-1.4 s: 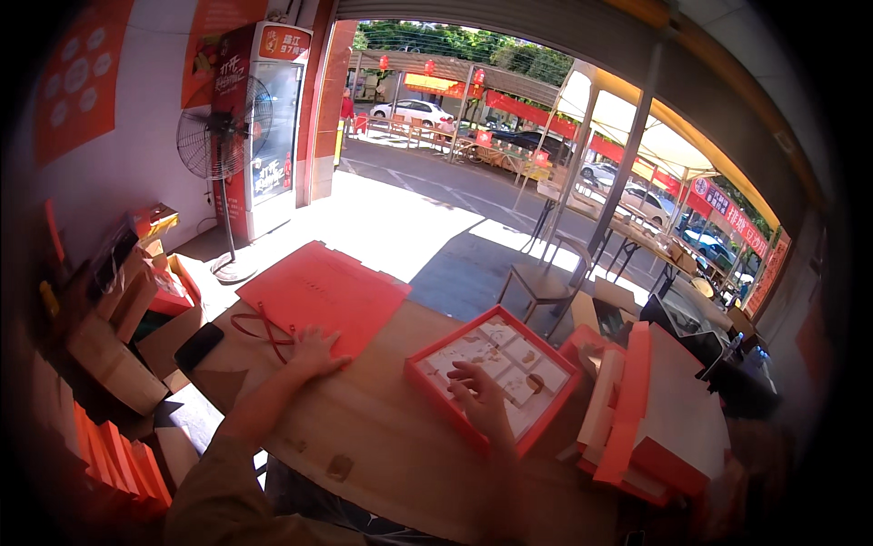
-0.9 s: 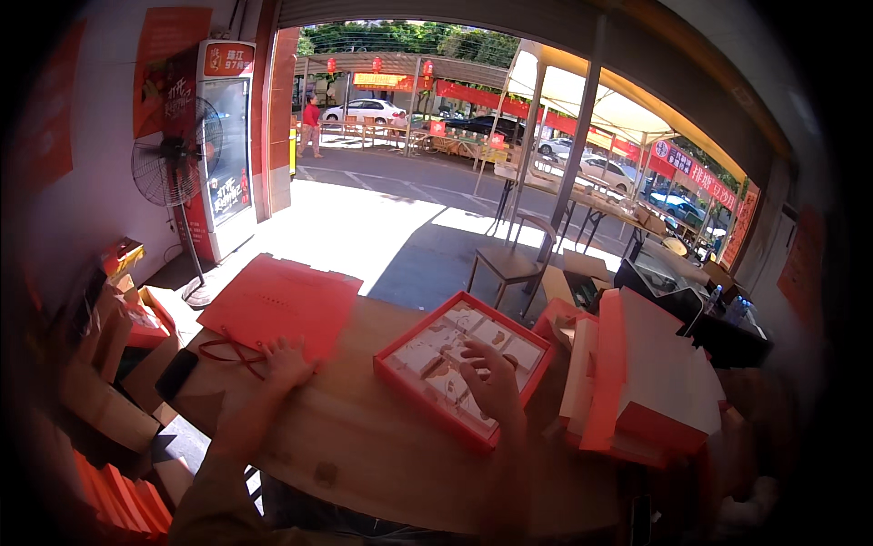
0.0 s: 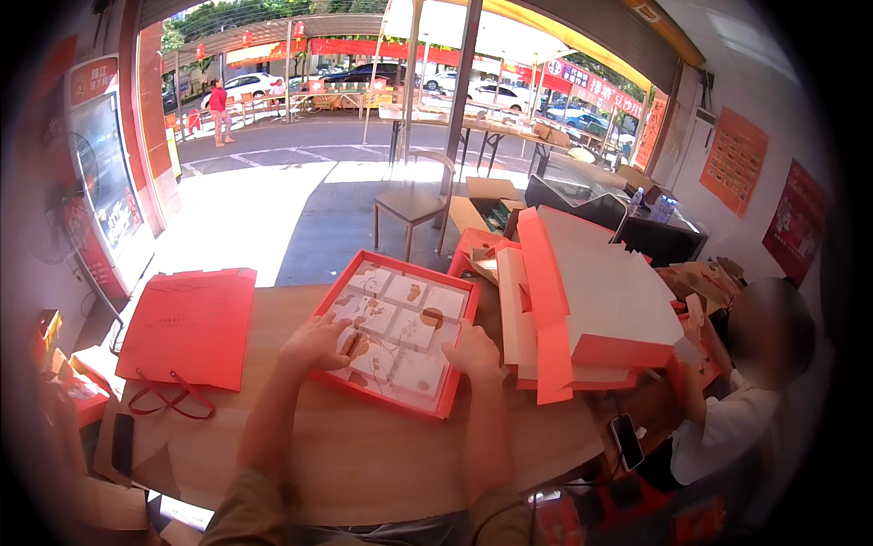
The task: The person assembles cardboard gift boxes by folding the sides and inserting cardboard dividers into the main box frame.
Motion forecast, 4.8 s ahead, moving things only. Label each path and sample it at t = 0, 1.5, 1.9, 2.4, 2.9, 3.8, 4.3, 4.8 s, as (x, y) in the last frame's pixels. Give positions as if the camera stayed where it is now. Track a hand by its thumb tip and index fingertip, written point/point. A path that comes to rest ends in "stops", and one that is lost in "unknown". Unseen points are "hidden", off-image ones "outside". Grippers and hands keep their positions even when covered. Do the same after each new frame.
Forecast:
left hand: (345, 358)/(346, 318) (333, 377)/(338, 334) (330, 376)/(334, 333) (331, 375)/(334, 333) (327, 370)/(334, 327) (323, 373)/(323, 329) stops
right hand: (446, 344)/(463, 322) (425, 378)/(418, 338) (423, 377)/(420, 337) (418, 375)/(421, 331) (425, 373)/(425, 325) (426, 375)/(426, 332) (431, 382)/(424, 336) (401, 381)/(406, 361)

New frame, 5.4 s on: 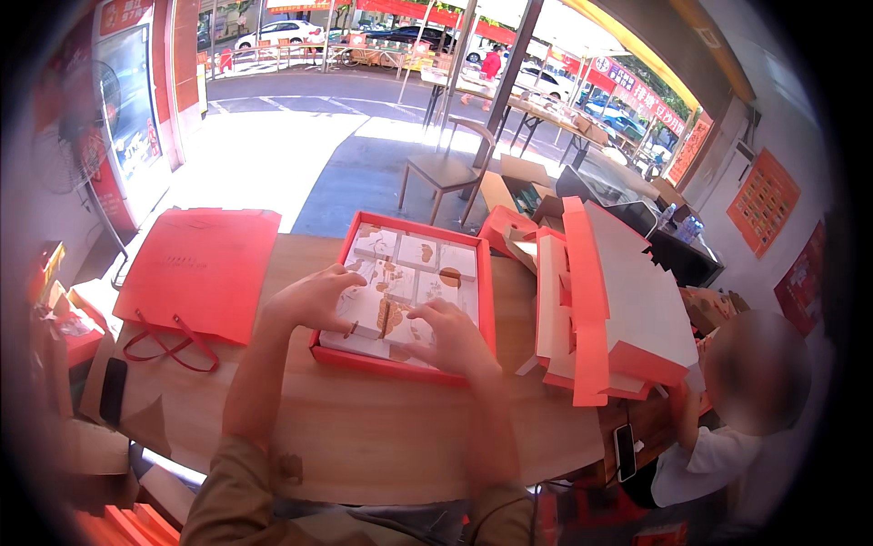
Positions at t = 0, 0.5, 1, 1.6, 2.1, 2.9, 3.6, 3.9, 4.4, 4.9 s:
white patterned cardboard divider: (408, 293) (410, 293) (410, 294) (410, 292) (410, 289) (411, 286) (425, 266) (448, 228) (473, 228) (496, 239)
small white patterned box: (359, 307) (362, 302) (364, 296) (371, 277) (357, 245) (351, 254) (334, 224) (335, 239) (383, 264) (333, 287)
left hand: (348, 329)/(362, 284) (350, 325)/(364, 279) (353, 313)/(366, 272) (362, 281)/(358, 243) (333, 234)/(332, 228) (326, 230)/(347, 242) (294, 212)/(322, 210) (311, 228)/(325, 236) (359, 255)/(366, 249) (330, 302)/(324, 262)
right hand: (406, 344)/(412, 318) (371, 353)/(379, 339) (371, 345)/(372, 339) (378, 341)/(385, 334) (377, 335)/(386, 323) (382, 332)/(397, 312) (410, 319)/(413, 296) (447, 300)/(462, 280) (463, 296)/(491, 279) (486, 289)/(515, 275)

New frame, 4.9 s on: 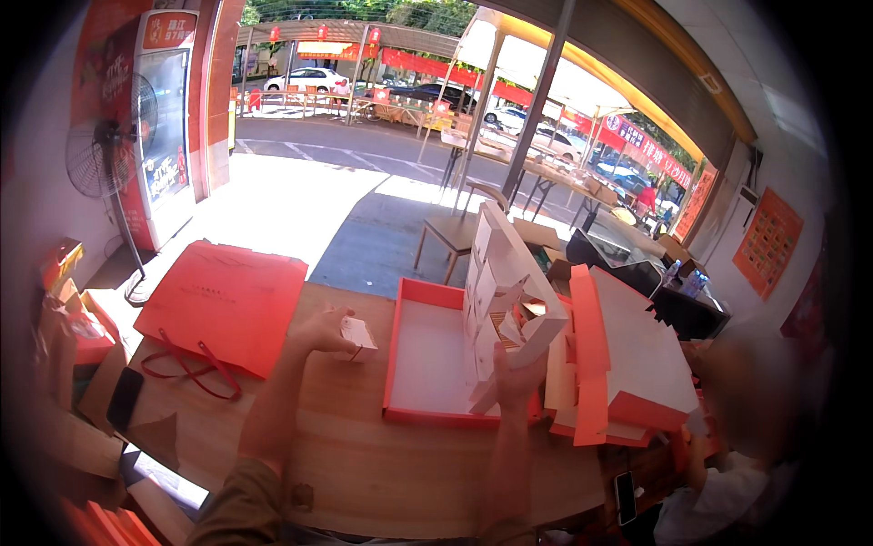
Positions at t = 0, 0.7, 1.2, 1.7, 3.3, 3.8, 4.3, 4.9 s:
white patterned cardboard divider: (507, 300) (504, 336) (501, 338) (497, 338) (511, 320) (511, 318) (508, 317) (459, 309)
small white patterned box: (355, 337) (348, 343) (348, 343) (348, 343) (348, 343) (359, 345) (406, 299) hidden
small white patterned box: (501, 342) (501, 342) (501, 342) (490, 338) (429, 364) (419, 382) stops
left hand: (351, 350)/(346, 314) (431, 387)/(434, 346) (446, 411)/(455, 364) (452, 372)/(449, 341) (429, 385)/(436, 338) (358, 357)/(365, 316) (395, 331)/(384, 282) (417, 301)/(428, 288)
right hand: (497, 345)/(523, 333) (522, 345)/(544, 337) (523, 343)/(529, 338) (515, 340)/(526, 335) (491, 352)/(513, 327) (489, 357)/(506, 331) (489, 366)/(505, 325) (450, 367)/(452, 332)

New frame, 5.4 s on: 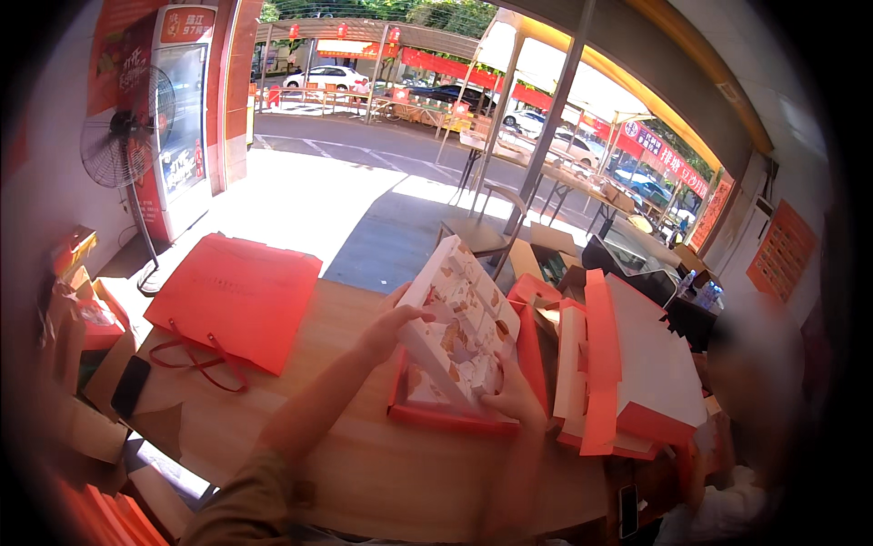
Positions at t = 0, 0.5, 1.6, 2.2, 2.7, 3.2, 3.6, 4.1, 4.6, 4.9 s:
white patterned cardboard divider: (460, 328) (450, 318) (433, 344) (444, 340) (456, 351) (465, 351) (451, 347) (463, 340) (456, 352) (458, 352)
left hand: (417, 311)/(426, 287) (383, 303)/(400, 283) (332, 335)/(342, 328) (430, 330)/(429, 320) (436, 356)/(435, 348) (453, 363)/(473, 341) (409, 312)/(392, 281) (421, 310)/(412, 268) (421, 311)/(414, 276) (461, 326)/(468, 302)
right hand: (481, 394)/(495, 353) (520, 360)/(555, 338) (478, 381)/(482, 357) (493, 371)/(494, 348) (529, 347)/(518, 328) (532, 352)/(519, 345) (526, 352)/(515, 349) (529, 356)/(526, 342) (520, 360)/(519, 351) (516, 367)/(519, 356)

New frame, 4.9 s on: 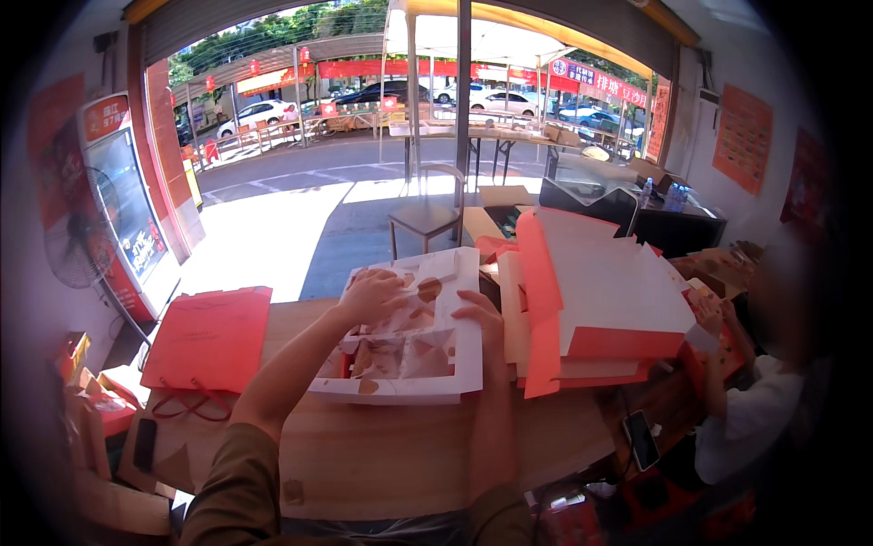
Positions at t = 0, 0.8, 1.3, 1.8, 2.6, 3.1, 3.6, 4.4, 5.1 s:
white patterned cardboard divider: (401, 329) (404, 327) (402, 319) (355, 277) (324, 455) (340, 465) (338, 468) (348, 472) (339, 479)
left hand: (400, 305)/(402, 281) (415, 304)/(412, 272) (413, 292)/(428, 273) (324, 247)/(346, 220) (360, 439)/(357, 426) (370, 451)/(373, 435) (326, 473)/(328, 432) (285, 459)/(275, 430) (270, 457)/(254, 433)
right hand: (457, 327)/(456, 316) (458, 316)/(454, 308) (462, 305)/(459, 287) (398, 352)/(400, 330) (422, 354)/(424, 345) (431, 424)/(433, 412) (411, 446)/(431, 414) (431, 456)/(449, 427) (415, 455)/(430, 432)

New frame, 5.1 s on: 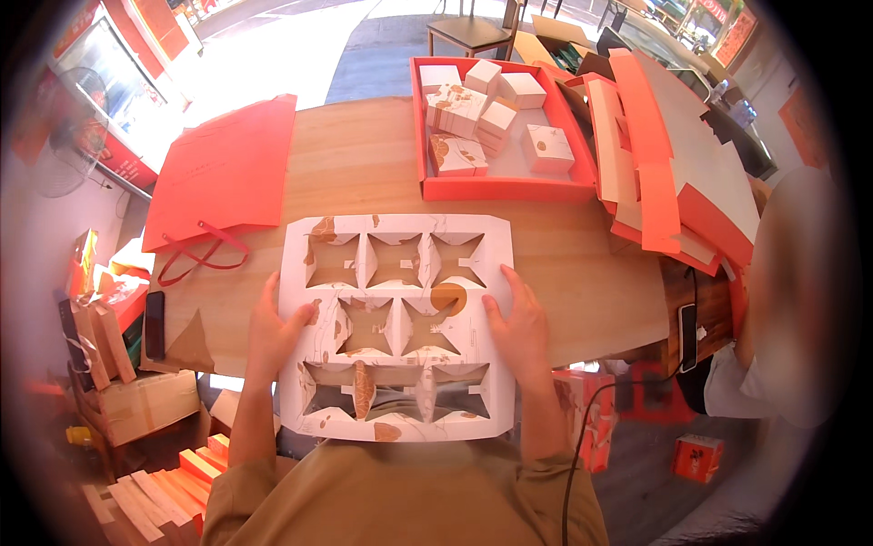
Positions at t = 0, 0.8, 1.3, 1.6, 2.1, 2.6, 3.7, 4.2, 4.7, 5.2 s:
white patterned cardboard divider: (397, 328) (396, 330) (394, 331) (394, 330) (395, 332) (398, 332) (416, 325) (414, 293) (409, 294) (399, 293)
left hand: (309, 306)/(286, 276) (314, 314)/(309, 266) (345, 296)/(336, 248) (349, 302)/(341, 248) (350, 288)/(344, 246) (391, 311)/(397, 263) (344, 341)/(337, 290) (376, 329)/(378, 277) (388, 343)/(391, 287) (372, 346)/(372, 291)
right hand: (490, 298)/(507, 270) (481, 303)/(474, 251) (443, 299)/(455, 242) (436, 306)/(442, 248) (424, 309)/(434, 252) (456, 316)/(465, 275) (541, 303)/(539, 295) (510, 207)/(511, 197) (475, 317)/(488, 272) (449, 317)/(459, 270)

